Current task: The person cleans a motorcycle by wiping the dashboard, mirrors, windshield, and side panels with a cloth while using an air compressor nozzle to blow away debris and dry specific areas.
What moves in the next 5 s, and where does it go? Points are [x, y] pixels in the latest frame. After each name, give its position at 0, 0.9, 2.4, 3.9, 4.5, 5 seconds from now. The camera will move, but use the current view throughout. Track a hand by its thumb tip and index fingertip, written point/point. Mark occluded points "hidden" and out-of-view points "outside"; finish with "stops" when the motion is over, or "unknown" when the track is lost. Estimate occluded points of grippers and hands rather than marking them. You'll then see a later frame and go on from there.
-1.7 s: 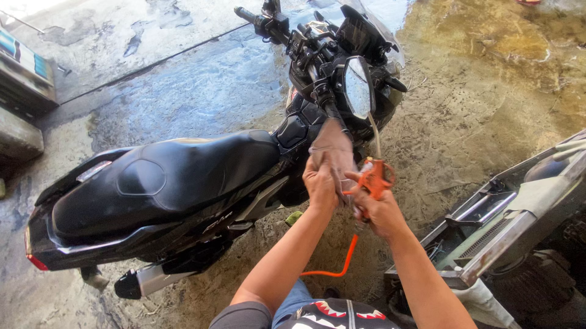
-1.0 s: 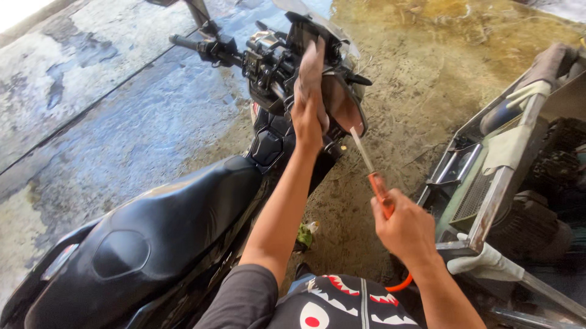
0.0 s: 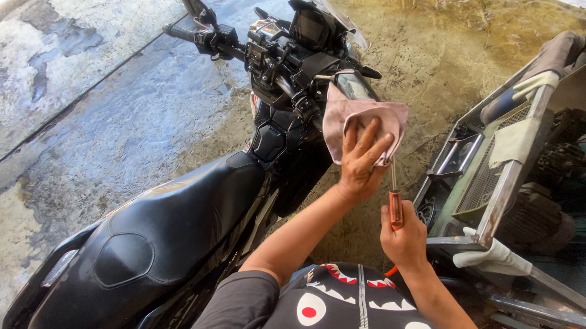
pink cloth: [362, 126] [253, 100] [250, 51] [251, 84] [236, 57] [266, 87]
orange air blow gun with hose: [396, 207] [341, 119] [293, 75] [276, 108] [282, 116] [294, 118]
left hand: [386, 157]/[389, 137] [246, 92]/[239, 85] [257, 42]/[248, 29] [255, 77]/[258, 76] [230, 57]/[237, 57] [256, 85]/[266, 85]
right hand: [384, 207]/[392, 211] [332, 131]/[340, 136] [285, 87]/[290, 96] [268, 115]/[275, 118] [274, 123]/[280, 131] [285, 125]/[293, 121]

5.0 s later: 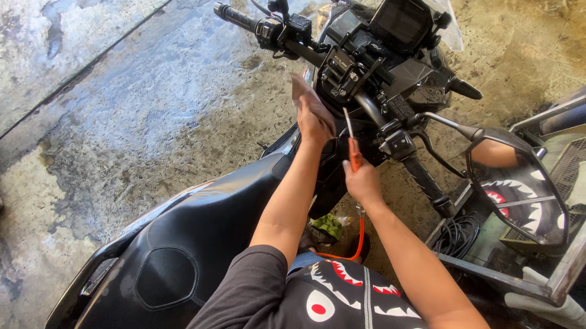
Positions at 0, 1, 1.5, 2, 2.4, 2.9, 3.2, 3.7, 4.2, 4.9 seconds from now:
pink cloth: [312, 102] [312, 99] [293, 48] [271, 79] [265, 74] [258, 36] [250, 28] [245, 19] [247, 24] [246, 26]
orange air blow gun with hose: [354, 154] [351, 161] [378, 110] [350, 94] [318, 82] [300, 62] [278, 22] [272, 20] [266, 13] [259, 23]
left hand: [302, 101]/[311, 98] [312, 100]/[313, 89] [302, 60]/[306, 51] [258, 80]/[259, 70] [252, 72]/[253, 67] [261, 30]/[259, 19] [231, 15]/[240, 7] [234, 25]/[247, 15] [244, 28]/[250, 17] [247, 37]/[258, 24]
right hand: [344, 161]/[350, 155] [345, 169]/[350, 173] [376, 129]/[388, 136] [347, 114]/[354, 120] [315, 101]/[320, 106] [294, 78]/[300, 84] [269, 40]/[279, 44] [266, 34]/[274, 38] [258, 27]/[265, 34] [253, 34]/[260, 35]

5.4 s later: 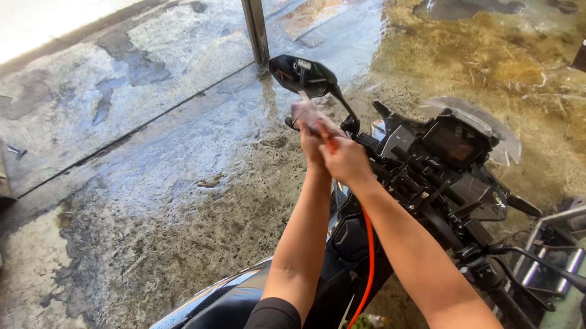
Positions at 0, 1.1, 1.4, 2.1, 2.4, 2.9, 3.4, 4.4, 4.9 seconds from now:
pink cloth: [309, 115] [432, 228] [441, 284] [504, 271] [531, 265] [493, 214] [459, 185] [410, 149] [470, 104]
orange air blow gun with hose: [327, 137] outside outside [572, 316] [566, 264] [529, 197] [500, 169] [494, 153] [544, 137]
left hand: [300, 124]/[316, 109] [420, 258]/[419, 234] [432, 279]/[458, 266] [458, 269]/[476, 267] [519, 259]/[522, 251] [511, 217]/[492, 209] [473, 181]/[456, 182] [402, 127]/[395, 123] [474, 103]/[439, 95]
right hand: [322, 144]/[324, 142] outside outside outside/[554, 324] [567, 279]/[559, 277] [535, 214]/[527, 208] [506, 186]/[498, 185] [502, 159]/[502, 159] [545, 145]/[534, 142]

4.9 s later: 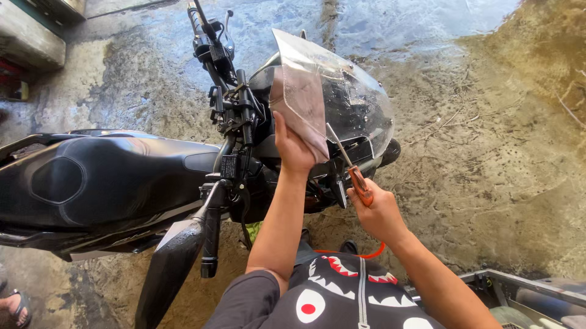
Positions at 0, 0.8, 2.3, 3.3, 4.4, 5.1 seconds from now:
pink cloth: [299, 110] [272, 95] [366, 139] [351, 84] [399, 37] [401, 59]
orange air blow gun with hose: [360, 185] [370, 136] [336, 107] [279, 158] [314, 140] [325, 128]
left hand: [275, 108]/[284, 85] [245, 91]/[260, 72] [344, 131]/[352, 113] [272, 170]/[297, 179] [305, 143]/[324, 162] [318, 126]/[327, 156]
right hand: [348, 190]/[351, 183] [361, 146]/[368, 151] [375, 122]/[393, 99] [350, 110]/[356, 78] [384, 55]/[376, 32] [388, 67]/[390, 41]

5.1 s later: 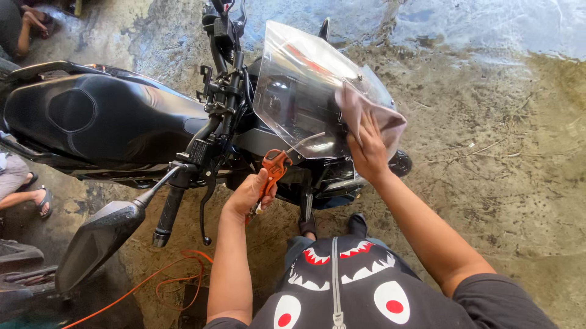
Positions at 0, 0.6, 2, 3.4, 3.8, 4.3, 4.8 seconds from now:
pink cloth: [371, 117] [392, 107] [349, 82] [276, 87] [314, 56] [331, 63] [379, 70]
orange air blow gun with hose: [273, 168] [277, 163] [274, 181] [244, 141] [244, 137] [254, 135] [262, 130]
left hand: [262, 167]/[271, 194] [270, 163]/[265, 190] [259, 183]/[281, 203] [228, 145]/[255, 168] [231, 142]/[255, 167] [241, 134]/[254, 168] [251, 130]/[251, 168]
right hand: [355, 122]/[364, 95] [375, 105]/[377, 87] [335, 97]/[338, 72] [261, 118]/[259, 110] [297, 66]/[290, 47] [330, 79]/[322, 65] [371, 84]/[371, 87]

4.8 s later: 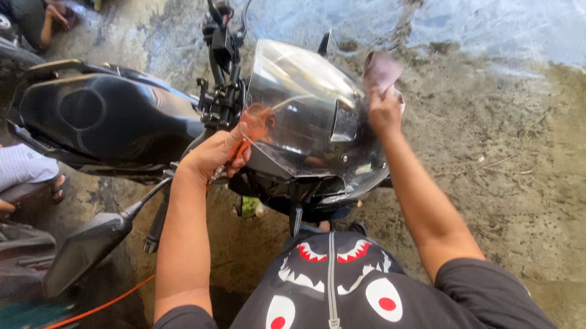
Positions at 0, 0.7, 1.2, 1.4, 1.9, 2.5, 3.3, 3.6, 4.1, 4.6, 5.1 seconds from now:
pink cloth: [383, 75] [375, 99] [362, 113] [347, 122] [380, 124] [381, 114] [384, 96] [388, 106] [393, 107] [386, 146] [358, 145]
orange air blow gun with hose: [255, 126] [260, 128] [260, 132] [261, 129] [271, 151] [295, 180] [318, 188] [327, 190] [342, 180] [333, 187] [325, 189]
left hand: [244, 125]/[242, 162] [252, 128]/[244, 166] [253, 127]/[242, 165] [254, 125]/[243, 163] [264, 146]/[257, 182] [286, 175]/[293, 204] [308, 187]/[320, 210] [321, 188]/[327, 212] [338, 182]/[341, 206] [328, 187]/[332, 212] [320, 187]/[327, 211]
right hand: [373, 88]/[373, 91] [361, 110]/[375, 108] [352, 122]/[356, 102] [331, 141]/[333, 119] [363, 142]/[367, 128] [378, 126]/[379, 110] [380, 110]/[375, 106] [382, 120]/[380, 109] [389, 113]/[386, 102] [376, 155]/[375, 148] [349, 167]/[348, 147]

